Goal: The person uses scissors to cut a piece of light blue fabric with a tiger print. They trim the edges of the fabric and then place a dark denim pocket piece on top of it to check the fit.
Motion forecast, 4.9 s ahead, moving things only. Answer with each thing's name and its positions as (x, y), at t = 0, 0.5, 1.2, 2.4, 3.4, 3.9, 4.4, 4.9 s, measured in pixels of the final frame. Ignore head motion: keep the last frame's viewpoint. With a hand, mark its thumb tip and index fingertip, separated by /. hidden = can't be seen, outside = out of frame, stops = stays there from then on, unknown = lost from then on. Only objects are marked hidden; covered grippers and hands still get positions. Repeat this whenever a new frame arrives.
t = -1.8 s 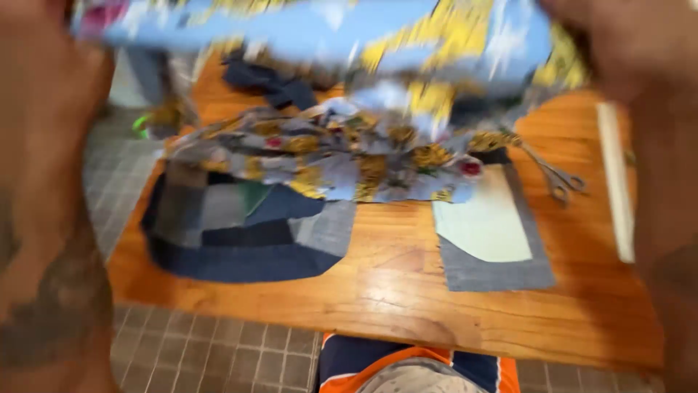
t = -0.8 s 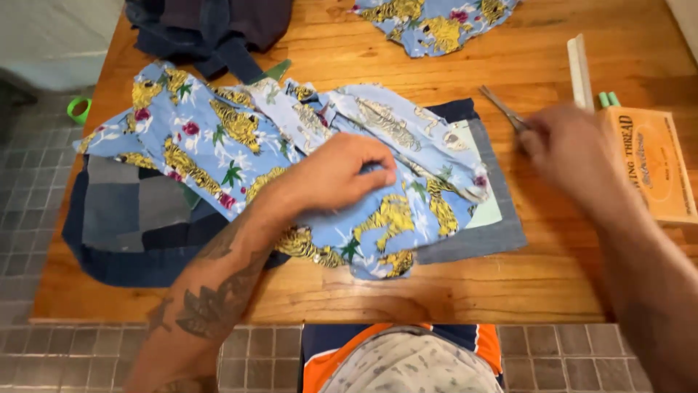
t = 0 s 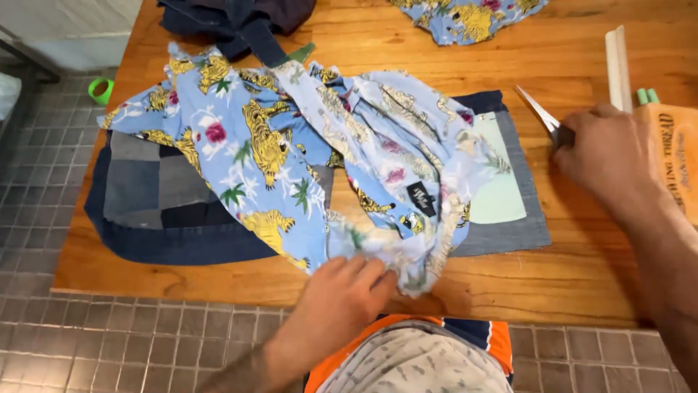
light blue tiger-print shirt: (316, 153) (307, 163) (321, 150) (332, 127) (337, 125) (333, 134) (338, 113) (329, 89)
gray-handled scissors: (553, 126) (534, 153) (503, 167) (540, 157) (574, 182) (513, 194) (521, 192) (463, 85)
left hand: (377, 286)/(382, 288) (350, 278)/(351, 253) (396, 281)/(398, 234) (482, 158)/(454, 154) (427, 198)/(422, 199) (426, 230)/(398, 211) (477, 112)/(472, 146) (446, 35)/(441, 52)
right hand: (563, 152)/(567, 139) (554, 172)/(550, 153) (503, 184)/(488, 159) (551, 192)/(552, 168) (596, 222)/(588, 164) (504, 250)/(485, 214) (521, 247)/(498, 206) (468, 129)/(443, 117)

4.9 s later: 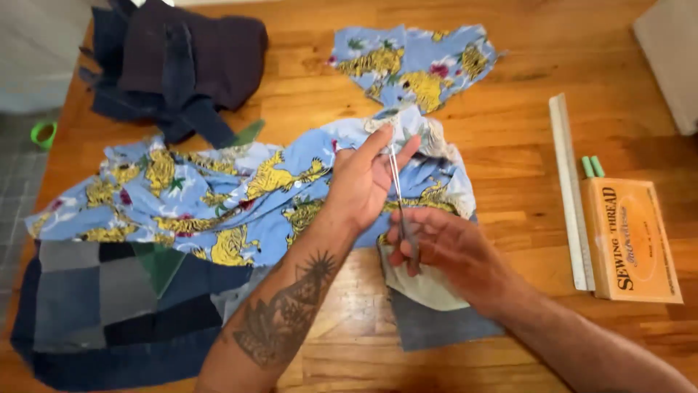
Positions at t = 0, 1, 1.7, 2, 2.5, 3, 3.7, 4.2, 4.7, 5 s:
light blue tiger-print shirt: (273, 191) (279, 193) (280, 199) (283, 204) (286, 207) (285, 207) (282, 212) (279, 214) (270, 209) (269, 208)
gray-handled scissors: (402, 213) (408, 209) (423, 212) (424, 225) (424, 229) (428, 230) (439, 221) (429, 237) (441, 225) (438, 211)
left hand: (388, 128)/(385, 146) (392, 165)/(398, 203) (401, 187)/(442, 209) (408, 203)/(443, 228) (403, 211)/(440, 238) (410, 224)/(410, 253) (412, 251)/(405, 277) (396, 259)/(401, 266) (379, 214)/(379, 226) (353, 220)/(365, 166)
right hand: (414, 248)/(391, 219) (411, 233)/(394, 216) (434, 239)/(410, 234) (428, 251)/(410, 236) (434, 258)/(408, 252) (444, 258)/(414, 252) (446, 250)/(426, 232) (432, 271)/(419, 242) (433, 254)/(441, 211) (433, 226)/(432, 191)

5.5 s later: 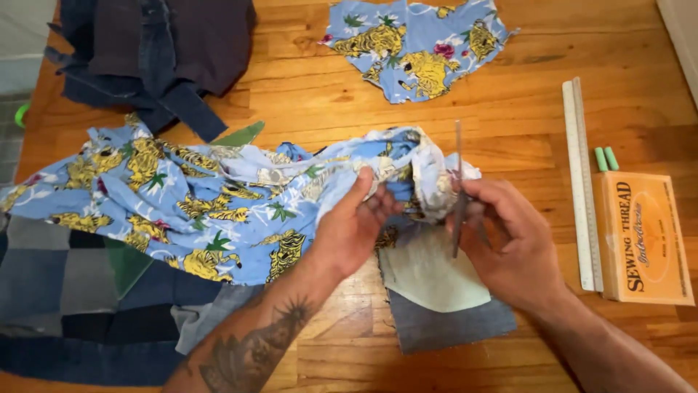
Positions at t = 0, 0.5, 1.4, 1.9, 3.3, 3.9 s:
light blue tiger-print shirt: (251, 202) (250, 207) (251, 213) (256, 207) (262, 207) (272, 207)
gray-handled scissors: (458, 199) (440, 206) (445, 282) hidden (419, 232) (433, 226)
left hand: (359, 171)/(380, 189) (360, 204)/(367, 184) (378, 200)/(383, 223) (418, 207)/(408, 211) (368, 195)/(442, 200) (384, 231)/(418, 267)
right hand: (452, 219)/(458, 189) (451, 245)/(448, 207) (431, 262)/(431, 241) (431, 235)/(438, 200) (426, 274)/(408, 242) (450, 287)/(405, 253)

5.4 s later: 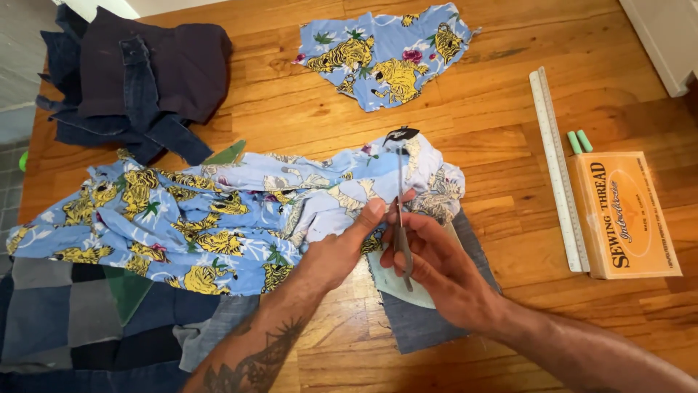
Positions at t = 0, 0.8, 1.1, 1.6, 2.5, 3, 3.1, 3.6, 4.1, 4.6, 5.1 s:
light blue tiger-print shirt: (256, 218) (252, 221) (250, 222) (249, 220) (229, 207) (244, 219) (246, 218) (234, 229) (246, 252) (240, 305) (209, 297)
gray-handled scissors: (400, 224) (416, 209) (409, 211) (419, 205) (456, 171) (503, 179) (489, 176) (450, 195) (576, 184) (472, 229) (443, 298)
left hand: (379, 199)/(407, 192) (391, 214)/(380, 249) (381, 209)/(381, 236) (389, 215)/(396, 223) (332, 280)/(351, 308) (450, 182)/(463, 150) (445, 190)/(437, 180) (356, 136)/(372, 145) (308, 83)/(357, 44) (372, 138)/outside (366, 109)/(408, 2)
right hand: (402, 258)/(391, 224) (423, 245)/(399, 218) (420, 250)/(394, 224) (424, 246)/(406, 212) (486, 229)/(439, 182) (548, 235)/(486, 192) (533, 230)/(474, 195) (480, 237)/(428, 210) (655, 247)/(548, 192) (509, 299)/(437, 244) (505, 385)/(409, 304)

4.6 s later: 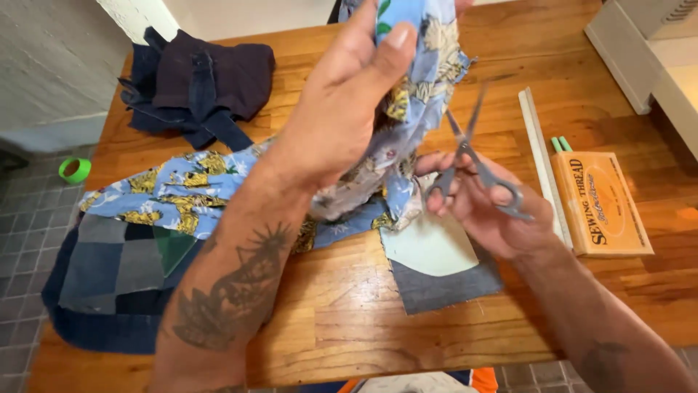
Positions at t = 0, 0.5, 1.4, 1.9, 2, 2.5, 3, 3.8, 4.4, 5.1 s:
light blue tiger-print shirt: (305, 180) (276, 190) (274, 198) (291, 197) (291, 194) (288, 206) (289, 201) stops
gray-handled scissors: (466, 150) (444, 179) (438, 200) (553, 136) (553, 121) (411, 329) (404, 317) (397, 315) (407, 324) (411, 328)
left hand: (409, 35)/outside (402, 37)/outside (375, 148)/(385, 135) (358, 206)/(355, 168) (383, 226)/(382, 193) (384, 256)/(364, 218) (389, 290)/(365, 251) (386, 291)/(365, 263) (396, 313)/(385, 278) (396, 336)/(403, 290)
right hand: (491, 195)/(441, 168) (486, 233)/(420, 194) (463, 230)/(422, 205) (605, 179)/(541, 150) (550, 159)/(547, 103) (419, 361)/(398, 336) (411, 348)/(388, 321) (401, 343)/(383, 314) (411, 355)/(390, 325) (413, 358)/(399, 324)

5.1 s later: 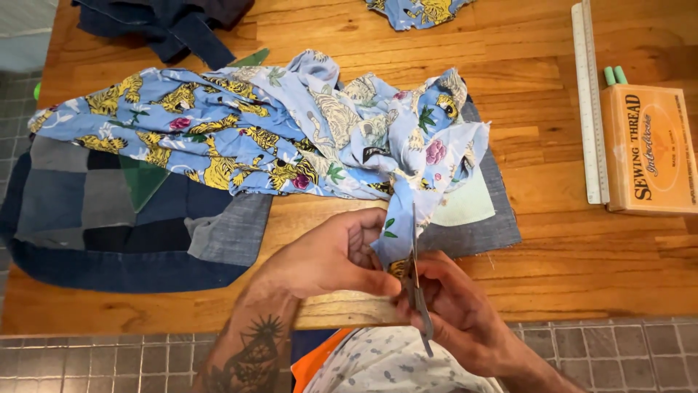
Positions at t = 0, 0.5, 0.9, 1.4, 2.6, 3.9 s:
light blue tiger-print shirt: (284, 131) (288, 131) (289, 131) (289, 132) (288, 134) (243, 124)
gray-handled scissors: (417, 284) (416, 284) (414, 284) (413, 275) (416, 270) (539, 125)
left hand: (398, 292)/(409, 241) (404, 230)/(400, 215) (403, 227)/(355, 222) (403, 233)/(348, 231) (407, 260)/(376, 238) (26, 91)/(3, 45)
right hand: (417, 317)/(403, 279) (415, 320)/(406, 276) (418, 321)/(400, 278) (418, 316)/(402, 271) (420, 306)/(402, 264) (566, 145)/(552, 149)

